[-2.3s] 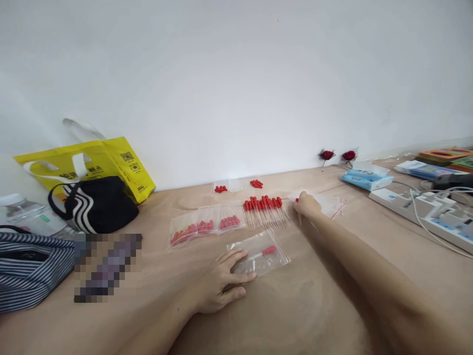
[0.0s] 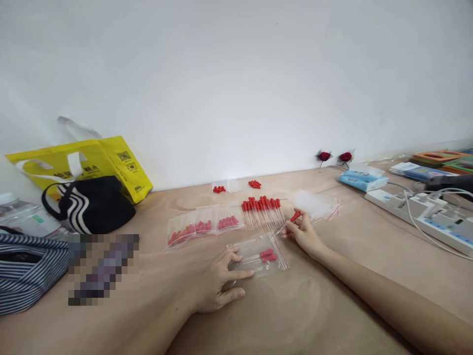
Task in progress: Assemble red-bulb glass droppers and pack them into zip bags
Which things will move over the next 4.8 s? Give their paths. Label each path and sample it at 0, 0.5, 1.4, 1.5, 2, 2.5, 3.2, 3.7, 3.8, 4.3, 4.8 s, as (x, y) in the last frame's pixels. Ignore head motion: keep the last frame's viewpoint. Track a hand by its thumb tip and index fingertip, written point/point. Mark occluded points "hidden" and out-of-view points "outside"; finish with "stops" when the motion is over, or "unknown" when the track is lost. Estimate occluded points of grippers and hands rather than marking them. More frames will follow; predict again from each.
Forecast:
red-bulb glass dropper: (289, 223) (265, 246) (255, 251) (255, 251) (255, 251) hidden hidden hidden hidden hidden hidden
red-bulb glass dropper: hidden (280, 210) (291, 205) (292, 204) (276, 231) (259, 249) (258, 252) (258, 252) (258, 252) hidden hidden
red-bulb glass dropper: hidden hidden hidden hidden hidden (278, 211) (278, 209) (293, 211) (293, 218) (270, 237) (255, 249)
right hand: (285, 220)/(292, 209) (269, 242)/(272, 240) unknown

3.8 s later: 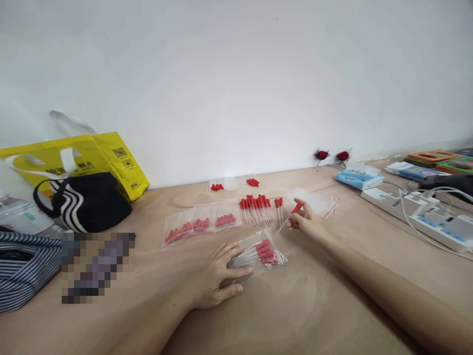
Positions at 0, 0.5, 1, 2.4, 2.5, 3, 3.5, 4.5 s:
clear zip bag: (256, 252) (254, 252) (253, 254) (201, 200) (204, 208) (211, 223) stops
clear zip bag: hidden hidden hidden (306, 201) (306, 202) (306, 205) (245, 253) (258, 264)
red-bulb glass dropper: (291, 216) (268, 234) (253, 246) hidden hidden hidden hidden hidden
left hand: (241, 291)/(253, 271) (242, 289)/(254, 271) (241, 290)/(254, 271) (210, 204)/(206, 199) (210, 209)/(206, 207) (197, 242)/(212, 225) (227, 261)/(236, 253) (248, 289)/(256, 266)
right hand: (288, 214)/(292, 200) (271, 228)/(272, 227) (261, 237)/(259, 244) (307, 209)/(312, 205) (304, 212)/(311, 209) (314, 200)/(315, 201) (268, 279)/(264, 286) (277, 200)/(279, 204)

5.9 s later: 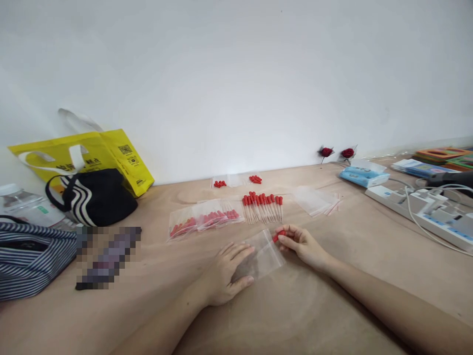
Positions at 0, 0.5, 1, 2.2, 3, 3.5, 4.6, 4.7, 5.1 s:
red-bulb glass dropper: (271, 243) (266, 248) (268, 258) (261, 257) stops
red-bulb glass dropper: hidden hidden (282, 206) (283, 206) (294, 219) (275, 237) (259, 251) stops
red-bulb glass dropper: hidden hidden hidden (280, 206) (280, 206) (280, 206) (285, 207) (287, 208) (294, 215)
left hand: (251, 279)/(256, 250) (249, 273)/(258, 254) (247, 272)/(255, 254) (246, 279)/(254, 261) (245, 277)/(252, 258) (245, 277)/(252, 253) (242, 273)/(251, 258) stops
right hand: (279, 238)/(277, 234) (275, 245)/(277, 244) (280, 260)/(277, 252) (279, 201)/(281, 199) (300, 206)/(303, 205) (284, 230)/(287, 227) (278, 204)/(283, 197) unknown

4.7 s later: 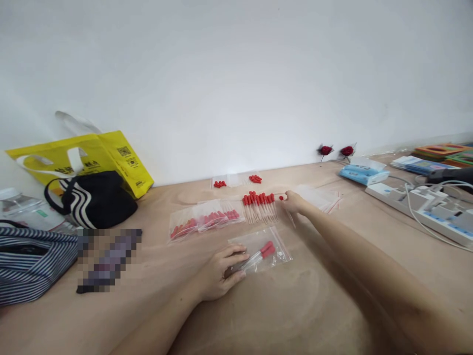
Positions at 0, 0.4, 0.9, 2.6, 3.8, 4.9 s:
red-bulb glass dropper: (287, 207) (295, 214) (272, 235) (261, 249) hidden hidden
red-bulb glass dropper: hidden hidden (275, 205) (285, 202) (264, 244) (261, 247)
left hand: (244, 274)/(252, 258) (244, 273)/(253, 259) (244, 272)/(251, 246) (246, 274)/(250, 259) (245, 271)/(251, 249) (245, 273)/(256, 261)

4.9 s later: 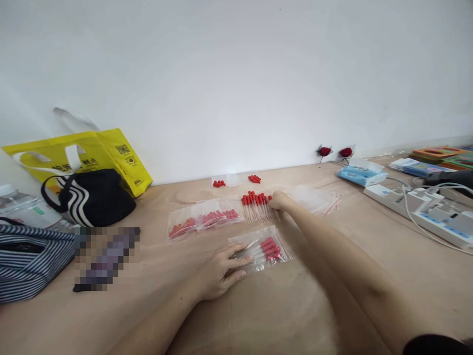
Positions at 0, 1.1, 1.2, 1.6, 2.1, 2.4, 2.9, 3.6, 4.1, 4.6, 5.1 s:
red-bulb glass dropper: hidden (272, 233) (268, 237) (259, 243) (258, 241) (258, 241) (258, 241) hidden hidden hidden hidden
red-bulb glass dropper: hidden hidden hidden (267, 205) (267, 205) (268, 204) (279, 203) (290, 218) (279, 223) (268, 230) (293, 207)
left hand: (244, 273)/(254, 260) (242, 269)/(248, 242) (242, 269)/(249, 242) (242, 269)/(249, 246) (242, 270)/(252, 257) stops

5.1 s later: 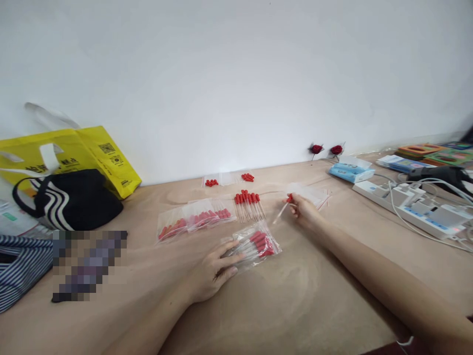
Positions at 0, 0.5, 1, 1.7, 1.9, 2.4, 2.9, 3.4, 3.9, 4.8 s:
clear zip bag: (252, 247) (252, 250) (232, 259) (213, 211) stops
clear zip bag: hidden hidden hidden (301, 194) (301, 194) (300, 193) (246, 252) stops
red-bulb glass dropper: (285, 205) (277, 205) (274, 210) (276, 211) (276, 211) (276, 211) (276, 211) (279, 208) (282, 218) (279, 224)
left hand: (233, 269)/(247, 258) (260, 240)/(253, 221) (249, 235)/(243, 230) (211, 218)/(222, 214) (211, 233)/(225, 220) (221, 247)/(230, 246) (217, 243)/(226, 233) (240, 274)/(249, 255) (240, 275)/(248, 255) (240, 273)/(250, 258)
right hand: (290, 194)/(287, 200) (269, 201)/(270, 203) (271, 203)/(271, 205) (292, 200)/(297, 197) (293, 203)/(299, 203) (299, 195)/(298, 198) (259, 238)/(258, 242) (274, 201)/(276, 192) (287, 208)/(289, 204) (285, 211)/(286, 210)

